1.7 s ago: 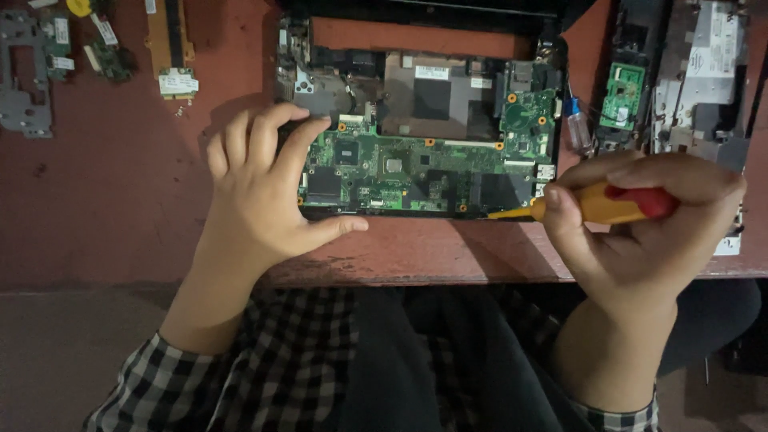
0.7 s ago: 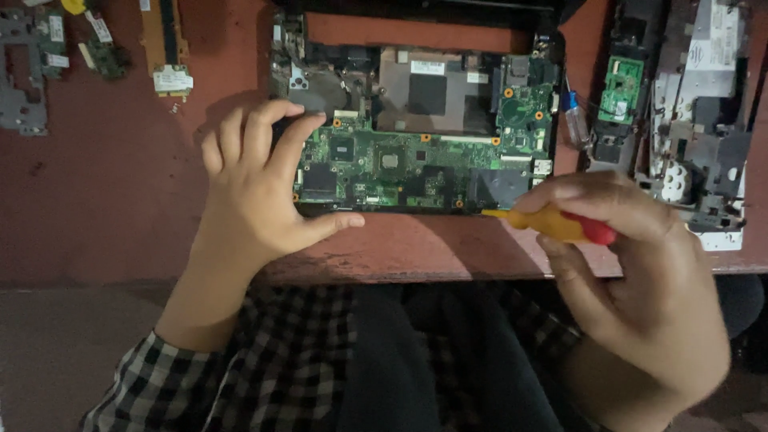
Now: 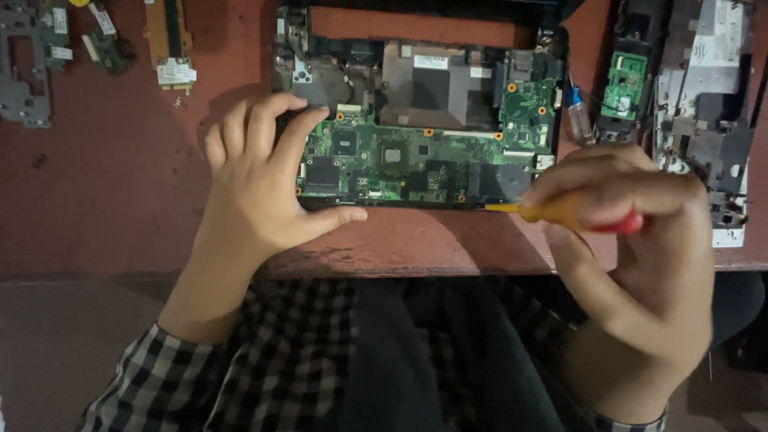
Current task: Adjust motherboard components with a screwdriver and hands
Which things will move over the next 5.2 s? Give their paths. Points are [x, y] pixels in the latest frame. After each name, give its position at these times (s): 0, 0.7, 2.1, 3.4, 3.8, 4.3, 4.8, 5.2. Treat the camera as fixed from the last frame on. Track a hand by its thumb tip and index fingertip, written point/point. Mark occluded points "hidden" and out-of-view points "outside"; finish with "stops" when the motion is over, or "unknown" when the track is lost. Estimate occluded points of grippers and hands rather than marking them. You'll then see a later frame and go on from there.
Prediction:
yellow screwdriver with red cap: [566, 212] [559, 196] [572, 184] [606, 166] [588, 174] [580, 174] [584, 175] [577, 178]
right hand: [554, 224]/[589, 206] [602, 207]/[587, 193] [636, 186]/[621, 156] [676, 173]/[673, 143] [646, 184]/[647, 153] [640, 183]/[643, 156] [646, 188]/[644, 160] [625, 190]/[630, 166]

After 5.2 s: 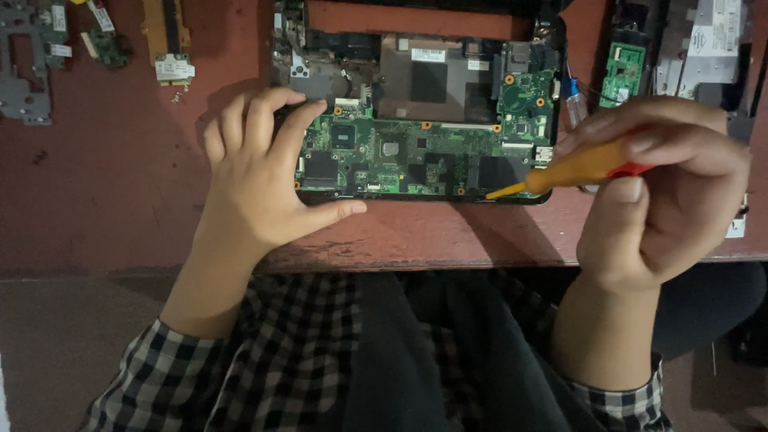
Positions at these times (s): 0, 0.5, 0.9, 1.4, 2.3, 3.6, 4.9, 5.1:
yellow screwdriver with red cap: [576, 167] [557, 196] [564, 186] [569, 177] [584, 163] [740, 125] [739, 136] [736, 136]
left hand: [364, 209]/[318, 106] [363, 207]/[317, 105] [363, 206]/[317, 105] [364, 208]/[319, 106] [364, 210]/[315, 105] [447, 169]/[457, 184] [457, 192]/[466, 191] [462, 191]/[473, 189]
right hand: [624, 177]/[630, 154] [594, 220]/[588, 201] [604, 201]/[590, 182] [581, 176]/[608, 149] [625, 164]/[647, 118] outside outside outside

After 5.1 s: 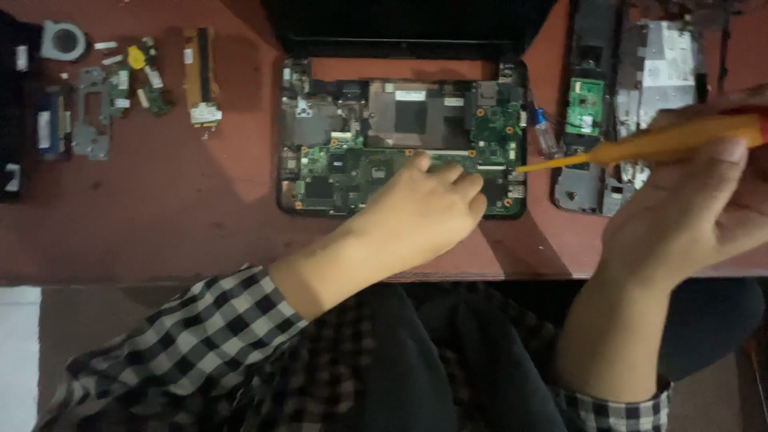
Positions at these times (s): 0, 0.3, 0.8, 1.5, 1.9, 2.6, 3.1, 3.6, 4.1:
yellow screwdriver with red cap: [658, 143] [645, 145] [638, 138] [626, 135] [622, 140] [463, 188] [373, 199] [357, 195] [352, 196]
left hand: [446, 205]/[456, 203] [447, 198]/[448, 196] [167, 138]/[171, 143] [127, 155]/[127, 157] [129, 149]/[128, 153] [339, 221]/[329, 174] [360, 224]/[350, 205] [361, 220]/[356, 201] [360, 217]/[354, 198]
right hand: [723, 149]/[738, 128] [715, 150]/[717, 123] [704, 136]/[691, 122] [698, 128]/[669, 116] [693, 125]/[666, 117] [485, 202]/[502, 167] [382, 214]/[400, 174] [368, 202]/[382, 169] [362, 207]/[377, 172]

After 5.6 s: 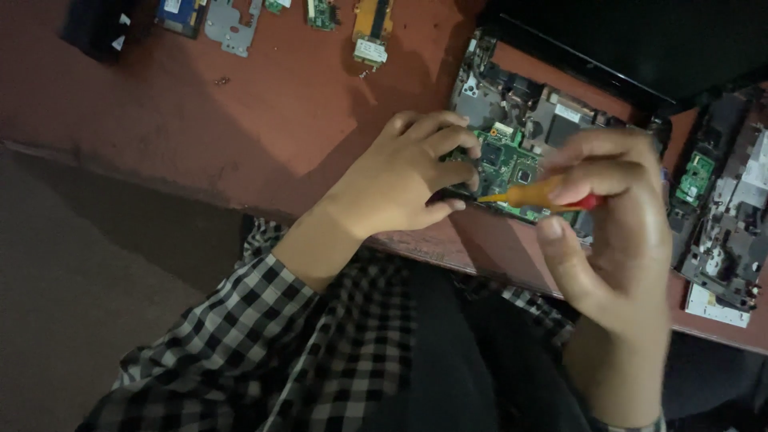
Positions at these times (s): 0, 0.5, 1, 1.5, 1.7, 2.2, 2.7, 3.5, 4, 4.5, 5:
yellow screwdriver with red cap: [540, 193] [547, 203] [552, 195] [545, 207] [550, 199] [553, 197] [557, 195] [629, 191] [665, 191] [687, 193] [600, 194]
left hand: [457, 204]/[464, 184] [454, 203]/[459, 185] [453, 205]/[457, 188] [455, 205]/[457, 187] [455, 201]/[458, 187] [456, 202]/[459, 184] [454, 203]/[455, 184] [463, 190]/[456, 198] [436, 184]/[455, 185] [438, 186]/[445, 187] [450, 198]/[452, 173]
right hand: [554, 206]/[555, 190] [554, 212]/[569, 187] [577, 206]/[583, 184] [595, 213]/[580, 202] [560, 210]/[578, 199] [588, 211]/[586, 190] [562, 219]/[593, 193] [654, 205]/[703, 187] [697, 210]/[749, 194] [715, 209]/outside [610, 207]/[658, 178]

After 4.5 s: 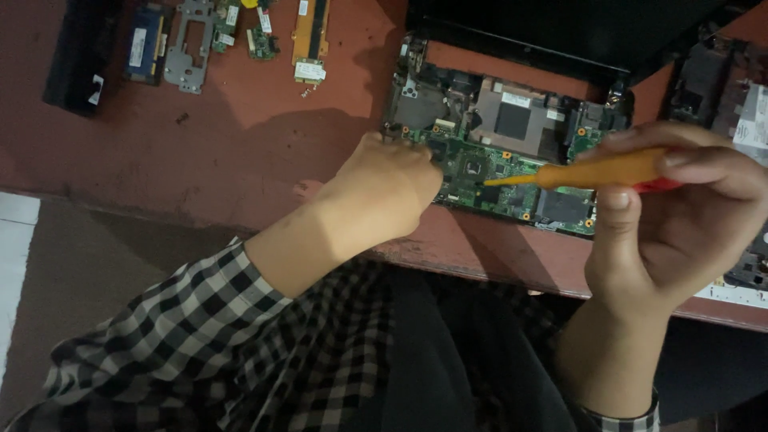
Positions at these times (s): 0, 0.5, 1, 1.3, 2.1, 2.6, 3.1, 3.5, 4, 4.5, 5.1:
yellow screwdriver with red cap: [590, 173] [513, 184] [492, 177] [491, 180] [487, 182] [515, 177] [540, 178] [600, 170] [565, 139] [536, 148] [539, 144]
left hand: [402, 193]/[413, 193] [414, 203]/[415, 179] [417, 203]/[418, 179] [417, 204]/[423, 182] [418, 203]/[424, 184] [419, 194]/[417, 181] [400, 162]/[400, 167] [226, 64]/[224, 63] [226, 76]/[224, 68] [395, 179]/[401, 165] [430, 201]/[426, 202]
right hand: [618, 186]/[668, 164] [526, 196]/[561, 161] [502, 189]/[536, 160] [501, 194]/[533, 164] [490, 193]/[529, 168] [524, 189]/[565, 164] [559, 186]/[609, 164] [620, 186]/[679, 154] [609, 120]/[644, 94] [578, 121]/[594, 103] [590, 116]/[605, 98]

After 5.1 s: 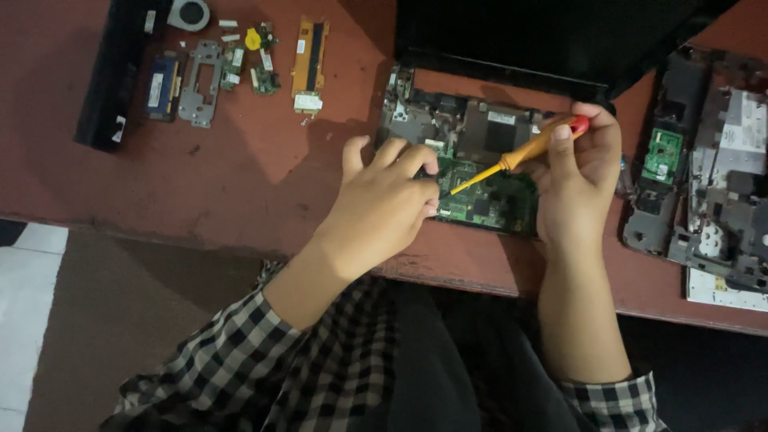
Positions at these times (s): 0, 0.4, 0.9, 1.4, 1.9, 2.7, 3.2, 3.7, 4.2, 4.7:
yellow screwdriver with red cap: [526, 151] [533, 149] [534, 147] [529, 146] [522, 150] [526, 151] [514, 156] stops
left hand: [426, 209]/[422, 210] [427, 205]/[426, 205] [429, 196]/[425, 196] [422, 191]/[426, 199] [424, 195]/[427, 195] [425, 196]/[429, 199] [411, 215]/[408, 202] [415, 219]/[412, 204] stops
right hand: [570, 124]/[584, 106] [581, 123]/[593, 106] [580, 121]/[593, 106] [574, 118]/[590, 102] [563, 122]/[582, 106] [568, 126]/[592, 109] [554, 127]/[570, 111] stops

